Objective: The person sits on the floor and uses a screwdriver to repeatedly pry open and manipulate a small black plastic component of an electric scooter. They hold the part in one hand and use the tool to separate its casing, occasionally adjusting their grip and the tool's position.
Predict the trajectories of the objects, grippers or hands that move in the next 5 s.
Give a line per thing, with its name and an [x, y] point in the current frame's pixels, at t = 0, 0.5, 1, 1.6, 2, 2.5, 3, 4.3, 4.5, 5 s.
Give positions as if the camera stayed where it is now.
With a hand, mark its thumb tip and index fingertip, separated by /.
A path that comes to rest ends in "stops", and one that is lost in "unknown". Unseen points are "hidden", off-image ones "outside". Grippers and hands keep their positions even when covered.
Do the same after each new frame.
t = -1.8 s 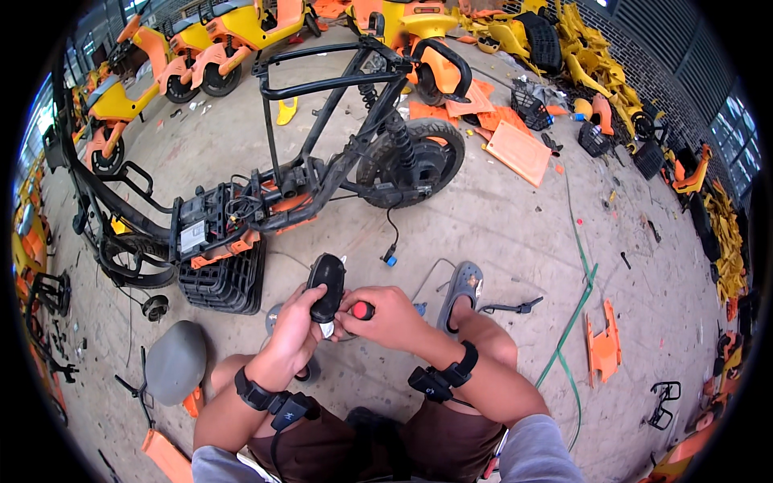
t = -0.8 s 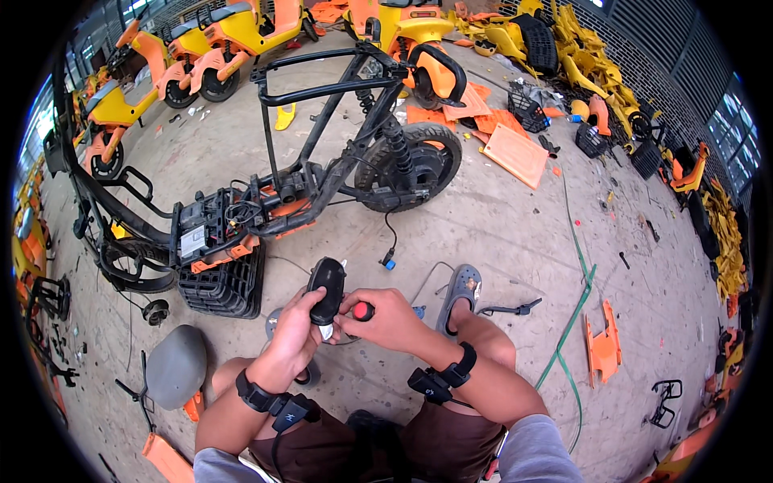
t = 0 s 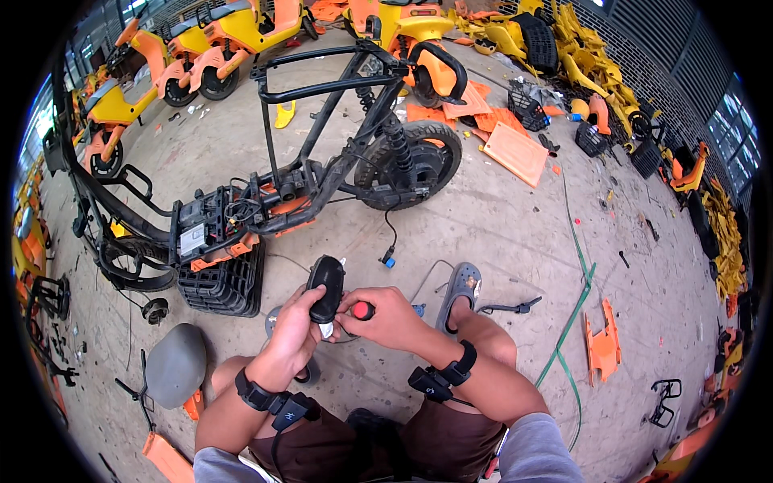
black oval plastic component with metal tabs: [326, 289] [326, 290] [325, 289] [329, 284] [336, 282] [336, 284] [336, 283] [333, 286] [338, 285] [344, 284]
screwdriver with black and red handle: [361, 310] [362, 309] [363, 310] [380, 293] [388, 291] [385, 295] [384, 296] [391, 287] [404, 319] [413, 372]
left hand: [319, 288]/[332, 289] [319, 287]/[331, 289] [318, 287]/[331, 289] [318, 280]/[334, 284] [316, 275]/[339, 285] [320, 276]/[338, 286] [319, 276]/[337, 286] [323, 275]/[342, 286] [333, 275]/[349, 282] [342, 284]/[359, 290]
right hand: [346, 320]/[343, 308] [348, 320]/[344, 309] [342, 319]/[344, 310] [358, 299]/[357, 291] [363, 293]/[364, 283] [362, 296]/[363, 284] [361, 297]/[361, 285] [362, 287]/[365, 282] [386, 276]/[384, 277] [393, 364]/[399, 367]

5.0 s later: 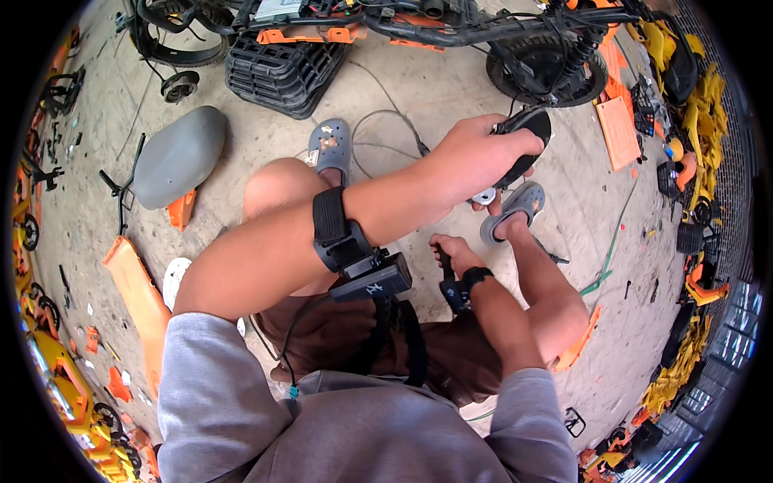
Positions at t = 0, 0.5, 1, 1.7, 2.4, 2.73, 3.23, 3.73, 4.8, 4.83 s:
black oval plastic component with metal tabs: [523, 142] [511, 121] [491, 118] [482, 108] [482, 109] [462, 108] [462, 107] [469, 120] [456, 127] [457, 128]
screwdriver with black and red handle: [443, 258] [431, 253] [482, 182] [571, 161] [556, 148] [583, 163] [573, 184] [572, 184] [559, 179] [559, 179]
left hand: [535, 143]/[527, 158] [523, 119]/[518, 134] [503, 114]/[502, 117] [462, 75]/[481, 94] [468, 94]/[486, 92] [437, 65]/[464, 85] [439, 65]/[475, 90] [455, 78]/[479, 99] [454, 90]/[464, 108] [453, 90]/[464, 109]
right hand: [429, 239]/[433, 245] [427, 233]/[426, 240] [489, 169]/[491, 161] [603, 159]/[594, 154] [584, 176]/[577, 158] [612, 202]/[610, 177] [603, 234]/[604, 204] [598, 237]/[604, 204] [605, 205]/[595, 182] [604, 205]/[595, 182]

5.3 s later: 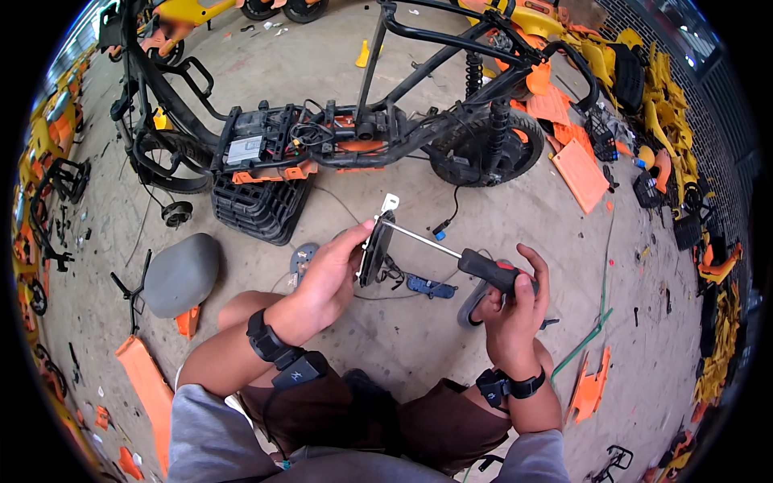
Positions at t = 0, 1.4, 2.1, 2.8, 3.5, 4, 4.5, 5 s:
black oval plastic component with metal tabs: [377, 249] [368, 246] [374, 253] [376, 259] [373, 262] [376, 266] [384, 265] [386, 268]
left hand: [366, 222]/[383, 232] [352, 219]/[370, 219] [363, 221]/[380, 233] [364, 222]/[379, 237] [361, 222]/[379, 241] [365, 223]/[385, 243] [373, 222]/[391, 244] [378, 225]/[393, 248]
right hand: [523, 272]/[520, 249] [497, 274]/[492, 262] [501, 271]/[496, 258] [502, 278]/[509, 254] [504, 272]/[501, 252] [514, 262]/[503, 250] [516, 271]/[520, 247] [516, 276]/[524, 249]

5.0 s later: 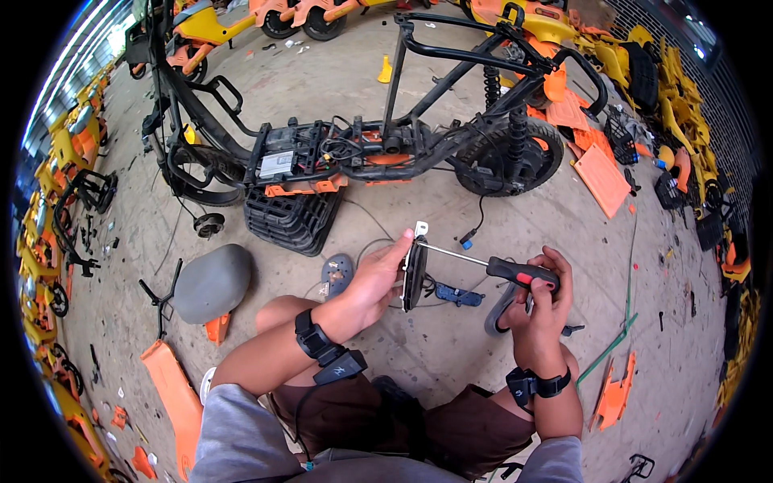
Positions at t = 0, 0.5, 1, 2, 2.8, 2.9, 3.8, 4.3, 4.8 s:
left hand: [407, 232]/[422, 254] [412, 236]/[424, 255] [416, 236]/[428, 259] [421, 235]/[429, 260] [419, 235]/[429, 259] [417, 234]/[428, 258] [415, 232]/[430, 257] [422, 230]/[436, 256] [422, 228]/[435, 246]
right hand: [538, 276]/[545, 250] [544, 279]/[545, 253] [555, 274]/[555, 249] [554, 271]/[559, 246] [552, 271]/[556, 247] stops

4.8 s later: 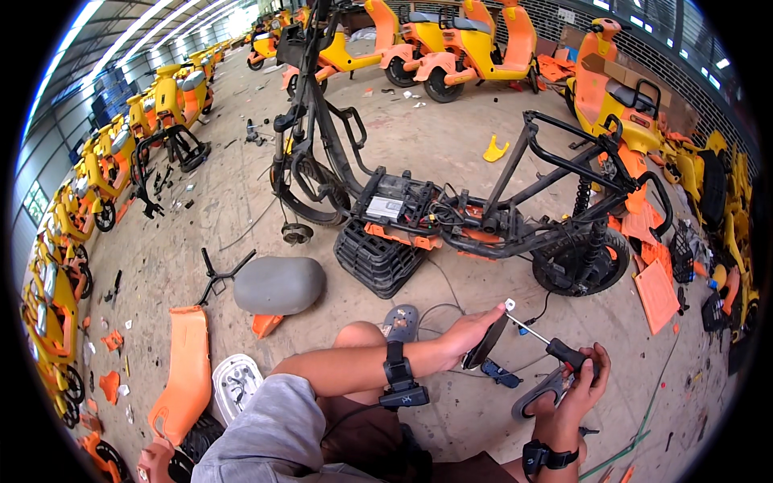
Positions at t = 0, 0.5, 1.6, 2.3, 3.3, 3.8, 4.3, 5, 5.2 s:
black oval plastic component with metal tabs: [487, 341] [494, 339] [486, 323] [486, 323] [482, 324] [481, 326] [490, 325] [499, 347] [506, 349]
screwdriver with black and red handle: [559, 350] [564, 350] [555, 352] [556, 352] [550, 352] [548, 352] [567, 360] [529, 361] [537, 361]
left hand: [502, 303]/[504, 321] [504, 326]/[504, 327] [494, 329]/[498, 303] [493, 330]/[497, 305] [491, 327]/[493, 306] [491, 327]/[492, 312] [494, 331]/[496, 310] [496, 357]/[505, 334] [499, 359]/[507, 336]
right hand: [590, 359]/[597, 344] [590, 361]/[595, 348] [577, 369]/[596, 349] [583, 366]/[602, 343] [568, 373]/[591, 349] [569, 372]/[592, 348] [582, 364]/[608, 348] [515, 350]/[519, 345] [522, 350]/[523, 348]

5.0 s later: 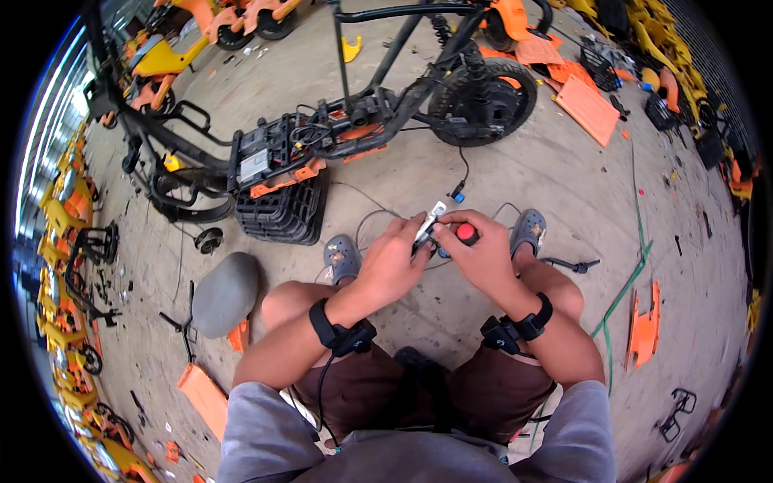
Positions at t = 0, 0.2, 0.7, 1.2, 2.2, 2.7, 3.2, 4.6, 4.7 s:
black oval plastic component with metal tabs: [425, 234] [436, 231] [417, 287] [433, 310] [388, 302] [376, 309] [381, 305] [395, 310] [396, 310]
screwdriver with black and red handle: [465, 233] [476, 229] [461, 235] [447, 259] [450, 301] [463, 289] [444, 246] [414, 273] [415, 275]
left hand: [426, 246]/[424, 217] [433, 245]/[430, 217] [437, 272]/[428, 272] [446, 297]/[441, 298] [402, 296]/[387, 291] [365, 288]/[376, 294] [351, 288]/[382, 281] [364, 289]/[400, 280] [364, 289]/[399, 280]
right hand: [441, 230]/[444, 221] [451, 225]/[453, 221] [447, 247]/[449, 243] [439, 278]/[445, 268] [427, 285]/[430, 291] [432, 295]/[435, 290] [430, 245]/[430, 238] [421, 260]/[425, 256] [418, 264]/[422, 260]

